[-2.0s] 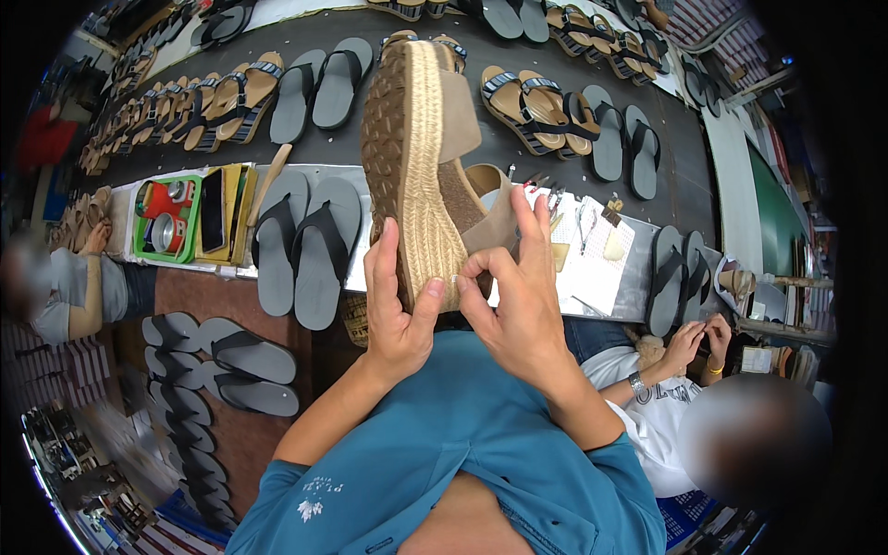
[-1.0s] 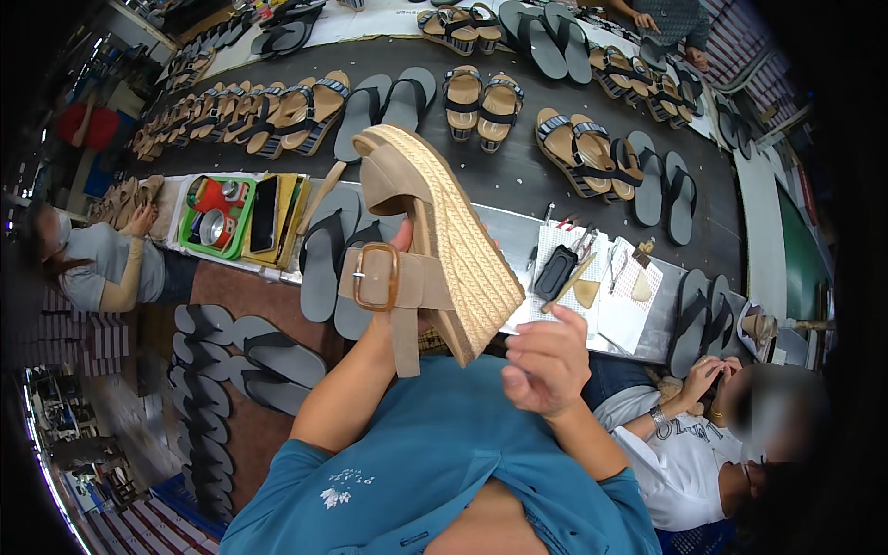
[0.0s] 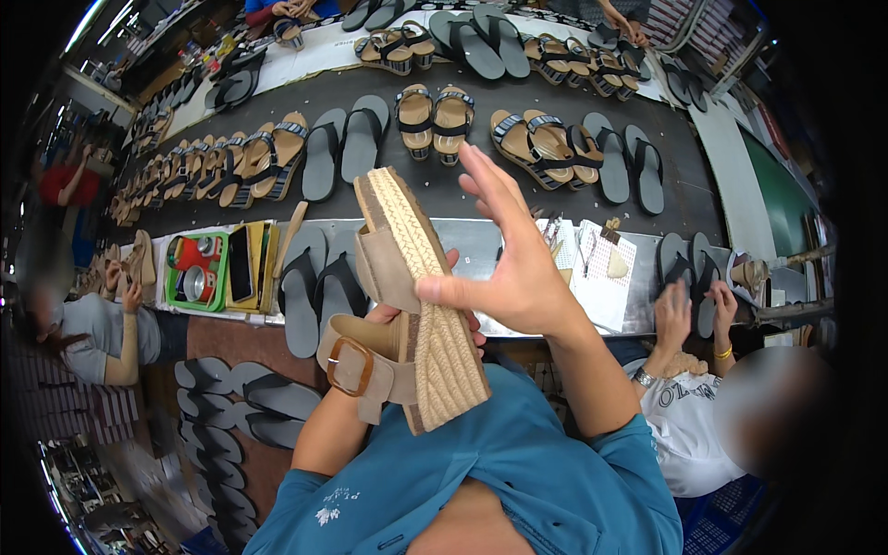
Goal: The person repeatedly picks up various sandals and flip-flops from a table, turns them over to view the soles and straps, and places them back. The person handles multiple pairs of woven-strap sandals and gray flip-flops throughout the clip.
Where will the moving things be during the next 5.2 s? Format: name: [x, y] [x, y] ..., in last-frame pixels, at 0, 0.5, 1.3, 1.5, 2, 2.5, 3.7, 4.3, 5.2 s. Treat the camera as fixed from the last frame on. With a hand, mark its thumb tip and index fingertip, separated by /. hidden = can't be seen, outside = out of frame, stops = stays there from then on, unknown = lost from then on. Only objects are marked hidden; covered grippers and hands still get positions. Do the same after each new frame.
beige suede wedge sandal (right foot): [411, 305] [414, 302] [479, 287] [466, 289] [437, 259] [352, 209] [337, 58] stops
beige suede wedge sandal (left foot): hidden hidden [412, 256] [412, 256] [392, 237] [307, 184] [309, 66] stops
gray flip-flop (left foot): [608, 157] [608, 157] [608, 157] [608, 157] [608, 157] [608, 157] [551, 165] [428, 242] [395, 251]
gray flip-flop (right foot): [645, 169] [645, 169] [645, 169] [645, 169] [645, 169] [658, 174] [571, 124] [514, 235] [503, 236]
left hand: [389, 280]/[455, 253] [385, 277]/[453, 252] [461, 268]/[447, 246] [452, 307]/[429, 271] [409, 251]/[406, 246] [300, 186]/[306, 180] [486, 248]/[445, 188] [440, 291]/[401, 228] [410, 316]/[370, 259]
right hand: [432, 271]/[475, 149] [481, 208]/[476, 173] [499, 259]/[504, 256] [492, 268]/[494, 266] [624, 202]/[626, 200] [646, 178]/[664, 177] [605, 157]/[604, 160] [541, 231]/[545, 203] [536, 275]/[557, 231]

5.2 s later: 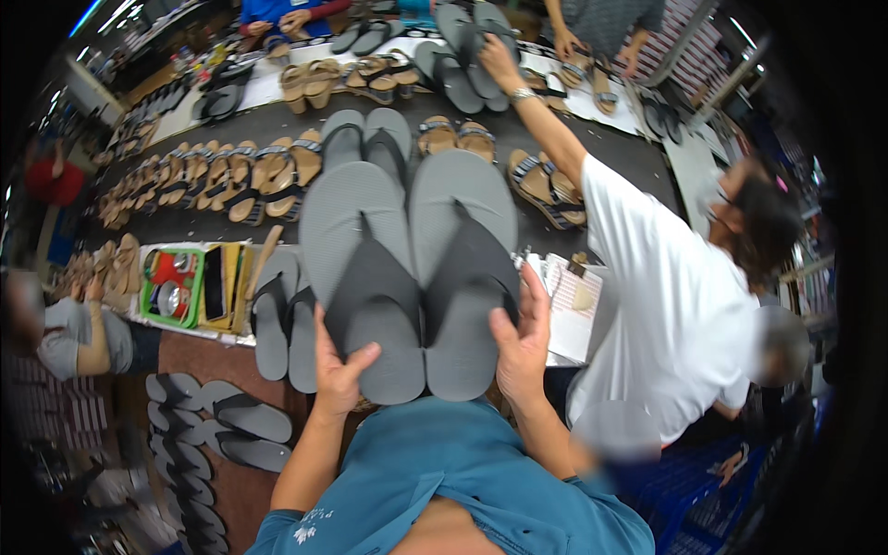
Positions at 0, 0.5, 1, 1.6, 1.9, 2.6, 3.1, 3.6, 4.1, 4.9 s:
gray flip-flop (left foot): [364, 282] [395, 309] [375, 288] [375, 288] [375, 288] [375, 288] [374, 312] [352, 302] [336, 309] [356, 319]
gray flip-flop (right foot): [465, 275] [470, 300] [436, 300] [434, 300] [442, 302] [460, 291] [445, 296] [405, 277] stops
left hand: [375, 346]/[339, 289] [391, 315]/[365, 288] [378, 313]/[394, 279] [390, 331]/[392, 287] [411, 360]/[401, 300] [402, 324]/[407, 288] [349, 311]/[349, 304] [331, 326]/[312, 295] [277, 331]/[315, 292] [347, 346]/[383, 318]
right hand: [497, 311]/[519, 268] [522, 302]/[496, 275] [501, 327]/[500, 278] [473, 335]/[495, 272] [461, 357]/[510, 281] [474, 327]/[511, 266] [456, 316]/[482, 273] [415, 307]/[423, 260] [399, 330]/[410, 269] [369, 395]/[381, 335]

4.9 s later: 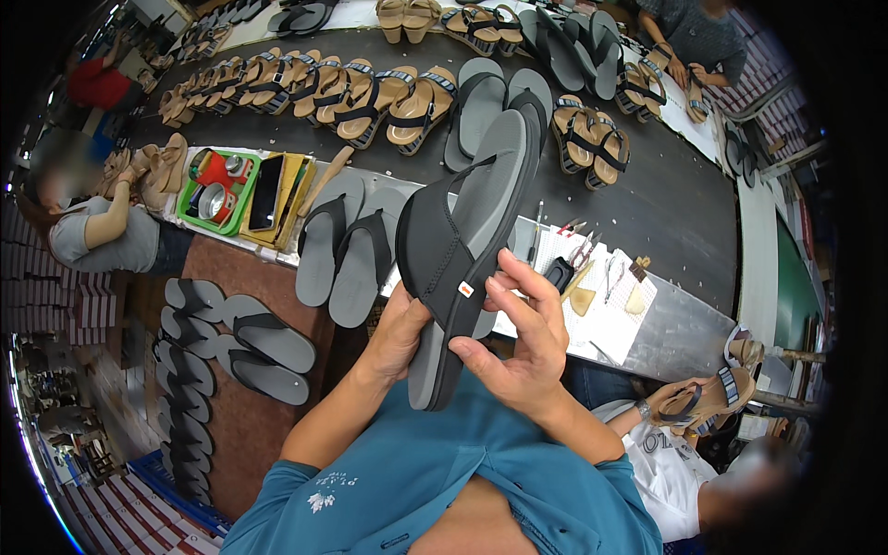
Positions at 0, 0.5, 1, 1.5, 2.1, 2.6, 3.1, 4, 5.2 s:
gray flip-flop (left foot): [465, 257] [410, 247] [436, 245] [450, 236] [454, 245] [447, 226] [385, 255] [378, 265] [415, 273]
gray flip-flop (right foot): [484, 322] [484, 264] [537, 244] [543, 247] [546, 255] [548, 245] [428, 260] [430, 267] [463, 288]
left hand: [434, 285]/[469, 266] [383, 267]/[421, 275] [420, 269]/[436, 247] [419, 252]/[413, 199] [414, 242]/[418, 204] [391, 281]/[418, 234] [385, 291]/[422, 276] [378, 293]/[420, 290] [393, 304]/[428, 286]
right hand: [447, 345]/[487, 281] [493, 288]/[514, 263] [537, 267]/[525, 247] [576, 258]/[579, 221] [580, 258]/[576, 226] [557, 280]/[552, 240] [571, 307]/[578, 296] [611, 303]/[613, 304] [481, 307]/[475, 292]

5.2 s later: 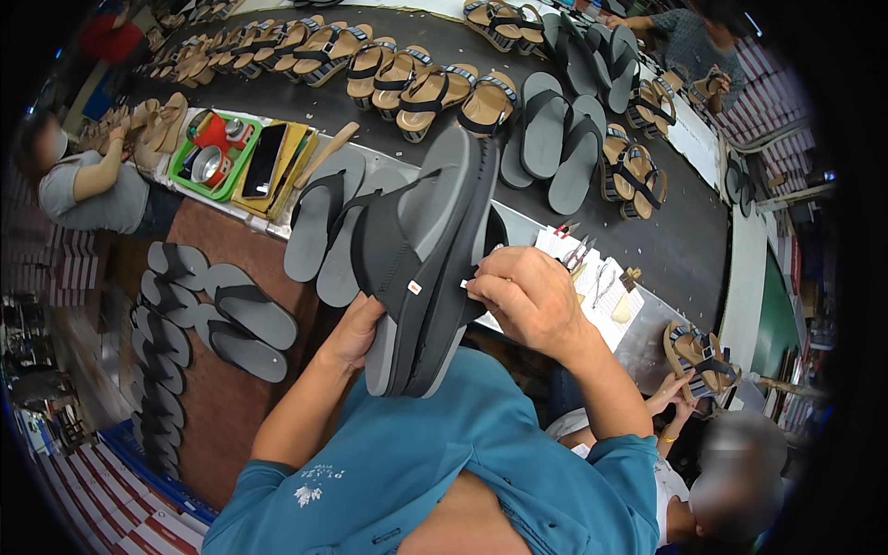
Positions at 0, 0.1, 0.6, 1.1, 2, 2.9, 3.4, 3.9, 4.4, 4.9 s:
gray flip-flop (left foot): [413, 258] [415, 267] [385, 253] [418, 270] [424, 241] [322, 260] stops
gray flip-flop (right foot): [461, 277] [462, 279] [449, 254] [471, 288] [490, 269] [354, 164] [374, 169] stops
blue striped wedge sandal (left foot): [617, 162] [617, 162] [617, 162] [617, 162] [617, 162] [617, 162] [617, 162] [688, 173] [658, 188] [456, 258]
blue striped wedge sandal (right foot): [644, 182] [644, 182] [644, 182] [644, 182] [644, 182] [644, 182] [644, 182] [707, 189] [759, 218] [559, 249]
small white sticker: [465, 284] [463, 292] [448, 270] [463, 273] [492, 278] hidden hidden hidden hidden hidden
left hand: [388, 287]/[422, 272] [389, 291]/[423, 276] [370, 279]/[419, 267] [402, 292]/[427, 277] [429, 309]/[423, 255] [344, 293]/[315, 283] [405, 280]/[400, 267] [508, 271]/[501, 242] [618, 196]/[600, 165] [444, 243]/[475, 242]
right hand: [480, 299]/[476, 283] [481, 306]/[472, 289] [497, 318]/[502, 315] [493, 314]/[468, 303] [508, 272]/[506, 246] [382, 195]/[385, 177] [650, 207]/[651, 206] [669, 197]/[668, 208] [701, 274]/[705, 248] [556, 275]/[532, 251]

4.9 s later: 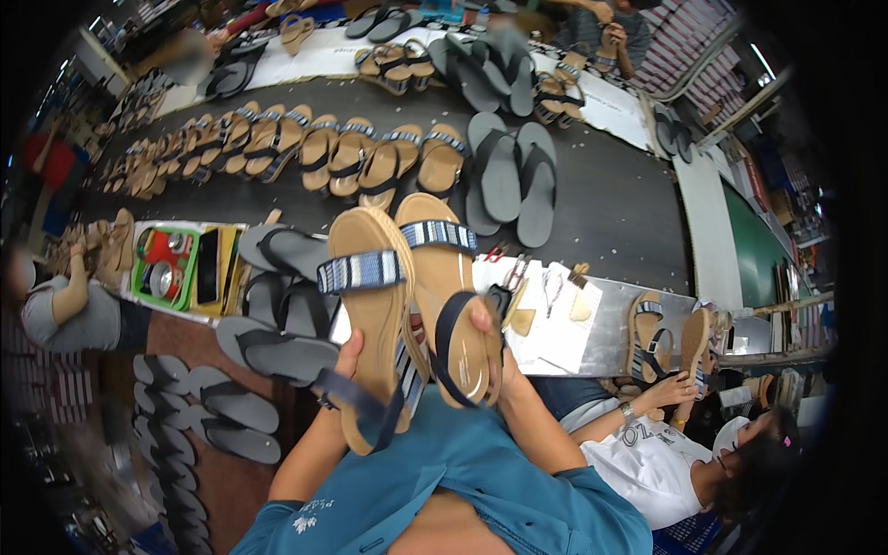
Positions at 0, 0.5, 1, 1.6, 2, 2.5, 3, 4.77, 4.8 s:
blue striped wedge sandal (left foot): [372, 326] [385, 308] [387, 291] [392, 275] [389, 283] [394, 288] [400, 293] [446, 350] [448, 346]
blue striped wedge sandal (right foot): [448, 298] [434, 298] [440, 281] [442, 288] [436, 316] [446, 350] [454, 331] [478, 394] [478, 390]
left hand: [358, 316]/[397, 300] [353, 321]/[373, 310] [407, 337]/[356, 290] [414, 328]/[406, 307] [430, 342]/[400, 307] [418, 354]/[411, 300] [438, 362]/[419, 326] [451, 407]/[451, 379] [448, 404]/[449, 373]
right hand: [478, 310]/[457, 290] [458, 304]/[432, 310] [456, 307]/[464, 290] [432, 319]/[454, 284] [466, 305]/[462, 293] [466, 302]/[462, 295] [473, 332]/[466, 332] [493, 363]/[488, 384] [494, 358]/[490, 382]

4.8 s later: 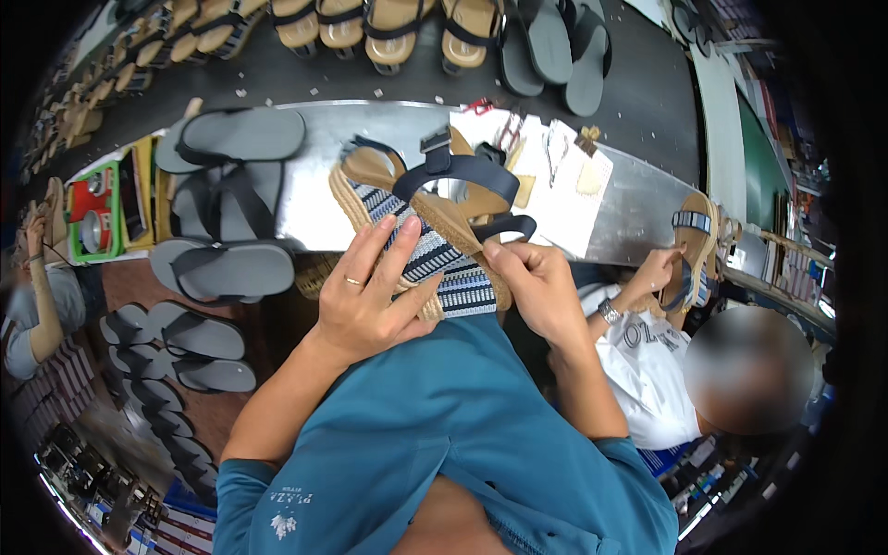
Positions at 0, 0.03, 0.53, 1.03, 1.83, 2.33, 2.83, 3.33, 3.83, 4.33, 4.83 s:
blue striped wedge sandal (left foot): [423, 229] [426, 223] [380, 150] [303, 158] [261, 180] [304, 135] [325, 208] [331, 212] [349, 247] [369, 252] [361, 259]
blue striped wedge sandal (right foot): [472, 291] [472, 287] [470, 325] [426, 373] [396, 392] [382, 240] [384, 277] [392, 275] [400, 316] [420, 319] [418, 321]
red-handled thread snips: [479, 107] [479, 107] [479, 107] [479, 107] [479, 107] [479, 107] [466, 92] [457, 168] [451, 157] stops
left hand: [435, 308]/[433, 271] [430, 305]/[428, 263] [395, 372]/[392, 276] [335, 422]/[316, 285] [296, 449]/[296, 312] [334, 311]/[303, 236] [347, 334]/[320, 272] [358, 323]/[330, 276] [381, 336]/[356, 318] [397, 351]/[371, 333] [397, 356]/[365, 344]
right hand: [491, 247]/[484, 274] [494, 242]/[486, 273] [503, 156]/[494, 138] [418, 179]/[425, 67] [398, 264]/[364, 52] [497, 90]/[491, 78] [475, 87]/[474, 82] [467, 148]/[486, 128] [405, 272]/[394, 241] [501, 200]/[462, 227] [508, 128]/[512, 121]

